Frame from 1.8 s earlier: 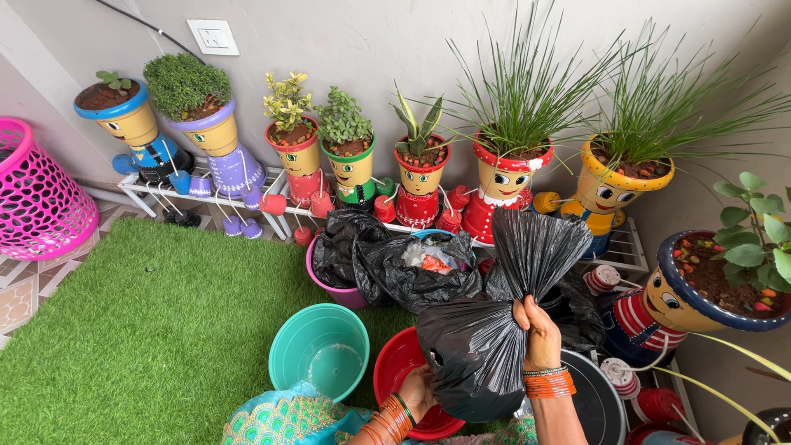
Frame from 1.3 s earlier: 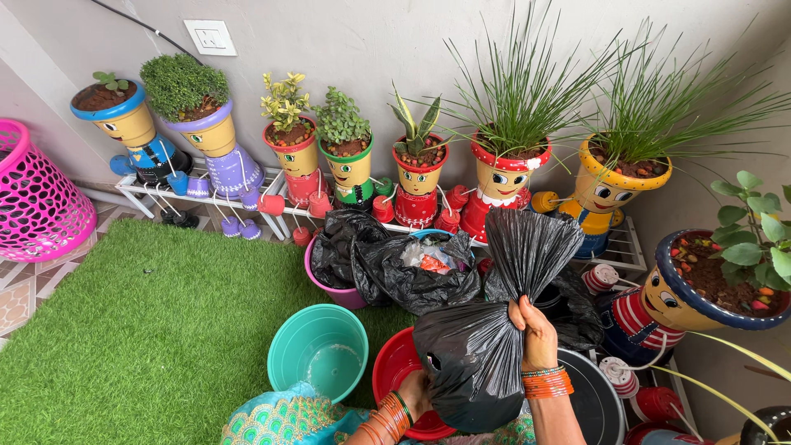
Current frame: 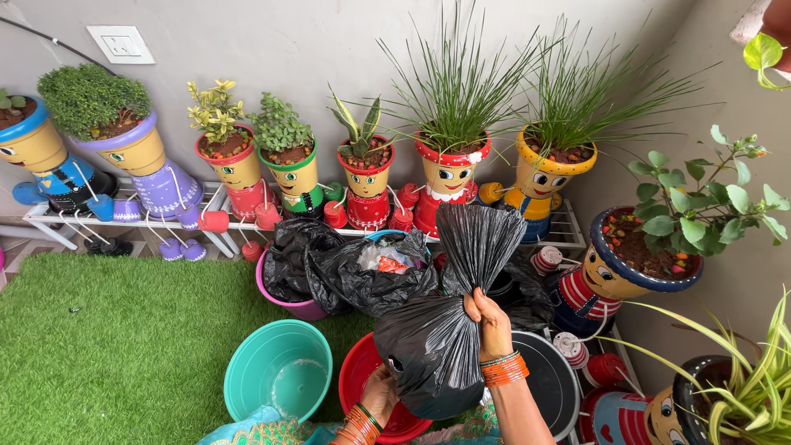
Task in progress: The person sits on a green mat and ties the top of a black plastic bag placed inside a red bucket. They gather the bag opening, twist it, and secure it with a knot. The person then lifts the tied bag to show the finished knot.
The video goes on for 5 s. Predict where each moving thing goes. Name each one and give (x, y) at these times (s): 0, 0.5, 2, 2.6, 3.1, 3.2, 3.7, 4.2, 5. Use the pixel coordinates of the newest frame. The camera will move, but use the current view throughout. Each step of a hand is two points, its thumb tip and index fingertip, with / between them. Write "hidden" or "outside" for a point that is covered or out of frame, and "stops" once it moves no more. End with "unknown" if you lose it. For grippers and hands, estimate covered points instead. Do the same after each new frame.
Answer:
black plastic garbage bag: (438, 340) (438, 340) (433, 335) (433, 325) (438, 327) (440, 327) (443, 330) (443, 331) (449, 328)
left hand: (399, 374)/(403, 359) (401, 376)/(406, 367) (405, 356)/(411, 340) (412, 355)/(419, 338) (408, 341)/(415, 326) (408, 341)/(414, 326) (408, 360)/(415, 349) stops
right hand: (480, 285)/(481, 317) (481, 284)/(481, 317) (474, 283)/(476, 314) (473, 279)/(475, 310) (479, 279)/(481, 310) (480, 279)/(482, 309) (484, 276)/(485, 306) (482, 276)/(483, 306) (490, 271)/(491, 301)

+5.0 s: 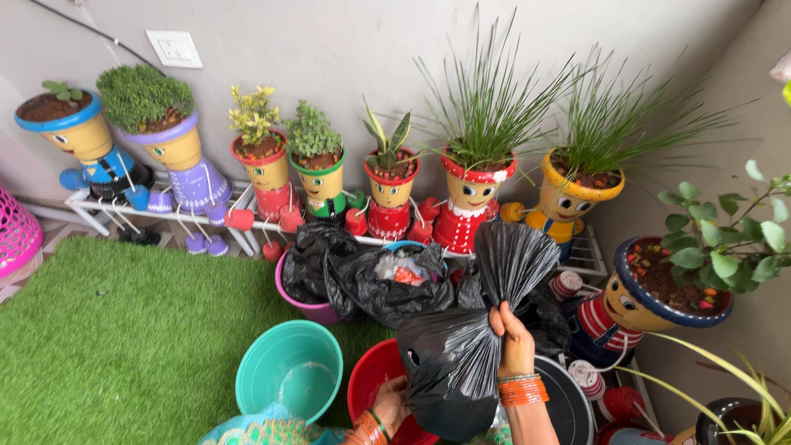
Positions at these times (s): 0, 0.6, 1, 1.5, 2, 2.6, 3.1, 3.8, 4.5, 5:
black plastic garbage bag: (461, 356) (466, 359) (469, 360) (450, 361) (445, 368) (428, 372) (399, 374) (399, 370) (402, 359) (403, 359)
left hand: (412, 387)/(421, 376) (409, 395)/(412, 391) (409, 398)/(413, 391) (400, 396)/(410, 384) (398, 397)/(408, 385) (386, 393)/(398, 385) (350, 373)/(358, 372) (393, 381)/(393, 370) (409, 384)/(397, 385) (400, 373)/(393, 367)
right hand: (509, 301)/(508, 332) (517, 307)/(510, 337) (522, 310)/(516, 339) (498, 309)/(496, 340) (490, 314)/(489, 346) (462, 319)/(463, 345) (421, 340)/(422, 366) (400, 383)/(396, 396) (404, 392)/(398, 400) (399, 385)/(396, 401)

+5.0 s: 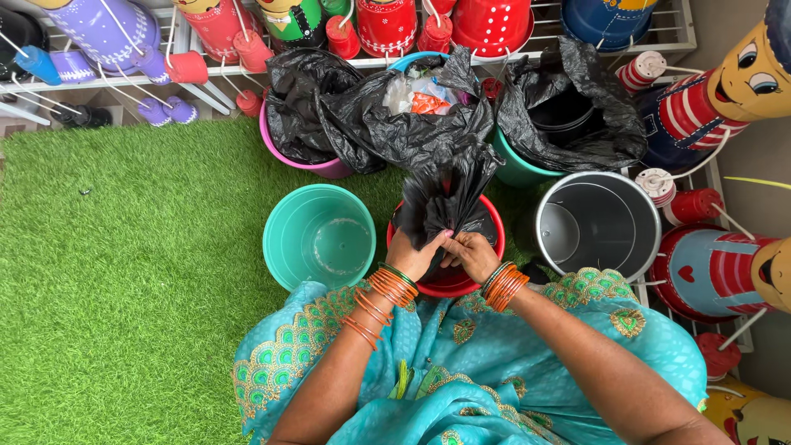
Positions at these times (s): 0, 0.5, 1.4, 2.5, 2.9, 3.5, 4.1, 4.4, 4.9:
black plastic garbage bag: (445, 213) (447, 209) (445, 220) (461, 214) (448, 210) (438, 212) (453, 213) (454, 218) (437, 223)
left hand: (447, 233)/(436, 226) (422, 219)/(405, 186) (393, 208)/(387, 205) (445, 237)/(436, 221) (446, 237)/(433, 222) (435, 234)/(440, 237) (438, 231)/(433, 242) (442, 236)/(441, 247) (445, 248)/(455, 253)
right hand: (445, 239)/(443, 254) (436, 243)/(435, 251) (446, 242)/(447, 257) (447, 237)/(445, 250) (443, 240)/(450, 253) (439, 243)/(445, 257) (449, 249)/(440, 256) (447, 286)/(448, 277) (468, 246)/(448, 229)

